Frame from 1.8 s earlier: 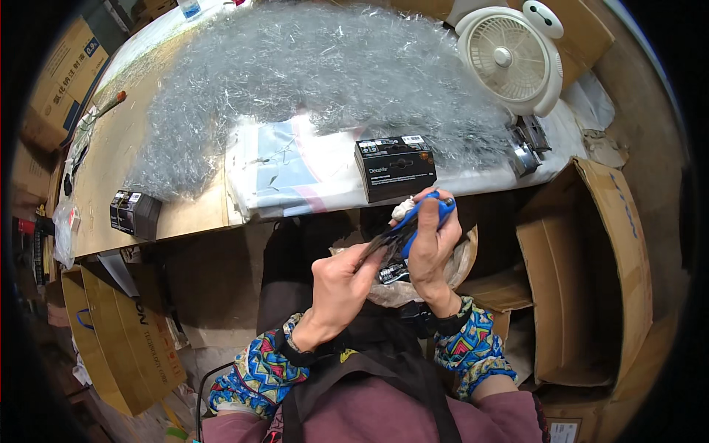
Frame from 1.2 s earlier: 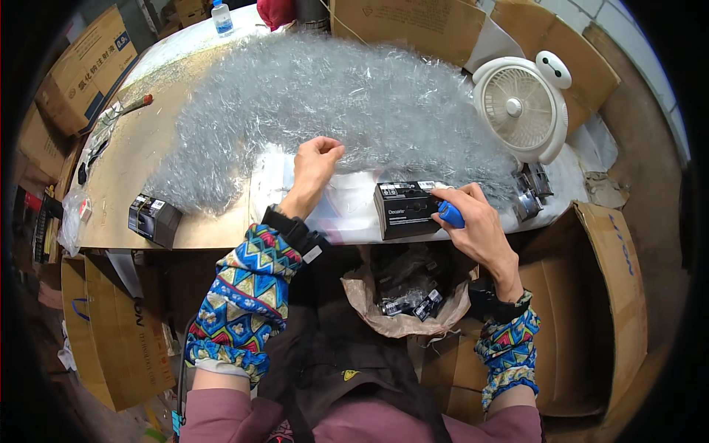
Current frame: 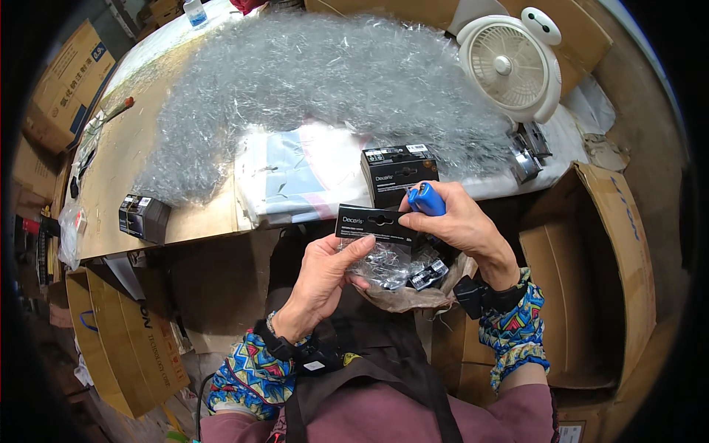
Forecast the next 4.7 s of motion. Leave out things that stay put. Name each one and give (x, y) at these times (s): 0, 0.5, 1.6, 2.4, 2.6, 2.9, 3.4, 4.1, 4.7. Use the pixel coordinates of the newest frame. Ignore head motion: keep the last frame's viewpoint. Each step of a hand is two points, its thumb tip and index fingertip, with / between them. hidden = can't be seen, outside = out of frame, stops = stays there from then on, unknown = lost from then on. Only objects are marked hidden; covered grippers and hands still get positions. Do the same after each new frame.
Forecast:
blue stapler: (427, 202) (432, 207) (457, 167) (460, 189) (437, 194) (426, 193) (423, 198) (432, 211) (460, 196)
clear bag of metal hooks: hidden hidden (362, 133) (351, 224) (373, 236) (376, 245) (375, 249) (392, 256) hidden
black header card: (403, 181) (403, 181) (403, 181) (400, 175) (376, 203) (372, 211) (372, 214) (386, 231) hidden
left hand: (369, 238)/(374, 239) (377, 245)/(382, 241) (347, 129)/(338, 119) (333, 207)/(340, 202) (359, 228)/(363, 218) (361, 230)/(367, 223) (359, 225)/(367, 231) (384, 249)/(385, 249) (348, 155)/(342, 148)
right hand: (404, 220)/(407, 214) (448, 166)/(425, 179) (435, 159)/(441, 145) (432, 178)/(432, 174) (407, 199)/(410, 194) (401, 204)/(406, 197) (401, 207)/(406, 201) (446, 172)/(425, 189) (425, 195)/(437, 190)

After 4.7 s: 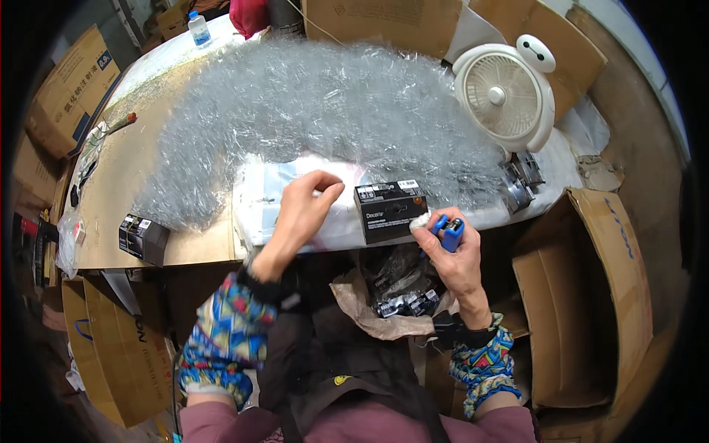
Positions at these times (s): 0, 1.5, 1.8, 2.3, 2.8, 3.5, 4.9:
blue stapler: (449, 233) (417, 231) (440, 223) (425, 242) (450, 230) (425, 220) (432, 251)
clear bag of metal hooks: hidden (368, 279) (366, 283) (387, 277) hidden hidden hidden
black header card: (394, 216) (364, 247) (368, 255) (383, 260) hidden hidden hidden
clear bag of metal hooks: hidden hidden hidden hidden hidden (386, 175) (340, 281)
black header card: hidden (393, 215) (393, 215) (393, 215) (393, 215) (393, 215) (380, 243)
left hand: (343, 190)/(338, 182) (352, 260)/(359, 260) (357, 269)/(361, 270) (376, 276)/(376, 265) (340, 184)/(348, 169) (369, 182)/(389, 171) (327, 272)/(339, 265)
right hand: (415, 232)/(426, 227) (389, 242)/(396, 238) (448, 186)/(432, 196) (434, 211)/(415, 220) (421, 226)/(433, 222) (412, 220)/(416, 197) (405, 247)/(407, 241)

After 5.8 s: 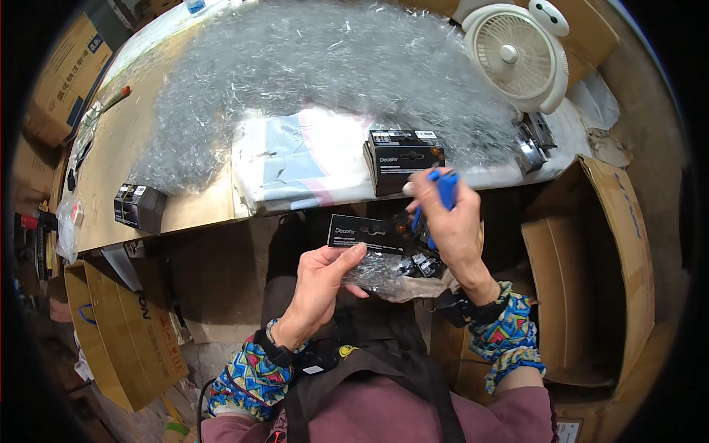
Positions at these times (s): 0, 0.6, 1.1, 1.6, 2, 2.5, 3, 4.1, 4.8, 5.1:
blue stapler: (436, 202) (424, 220) (454, 213) (439, 186) (441, 183) (419, 200) (447, 164) (430, 200) (430, 204) (426, 208)
clear bag of metal hooks: (373, 267) (392, 264) hidden hidden hidden hidden hidden hidden hidden hidden
black header card: (369, 234) (387, 245) hidden hidden hidden hidden hidden hidden hidden hidden
clear bag of metal hooks: hidden hidden hidden (393, 132) (338, 121) (350, 202) (339, 225) (378, 252) (387, 256) (396, 256)
black header card: (408, 166) (408, 166) (408, 166) (408, 166) (408, 166) (408, 166) (408, 166) (374, 219) (380, 229) (388, 237)
left hand: (360, 246)/(371, 251) (383, 259)/(388, 252) (366, 216)/(366, 213) (374, 140)/(392, 128) (308, 126)/(311, 124) (333, 199)/(348, 185) (310, 196)/(335, 202) (364, 228)/(375, 237) (376, 245)/(383, 240) (390, 252)/(396, 240)
right hand: (413, 178)/(417, 186) (430, 182)/(416, 201) (418, 202)/(436, 202) (425, 184)/(427, 152) (426, 182)/(428, 149) (381, 205)/(388, 194) (438, 167)/(435, 144) (402, 205)/(410, 200) (447, 164)/(424, 179) (434, 172)/(418, 188)

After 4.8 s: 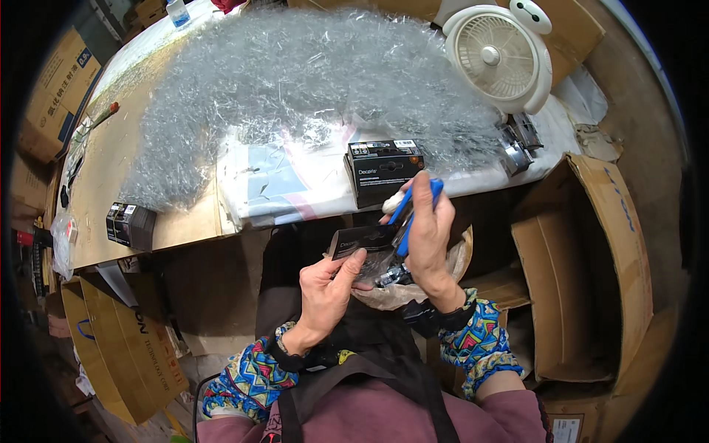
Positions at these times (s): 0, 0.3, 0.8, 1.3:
blue stapler: (412, 214) (409, 218) (431, 211) (436, 188)
left hand: (360, 256)/(368, 250) (374, 262)/(381, 250) (312, 206)/(310, 200) (309, 142)/(308, 138)
right hand: (427, 174)/(406, 189) (414, 181)/(401, 197) (404, 197)/(417, 198) (421, 187)/(424, 159)

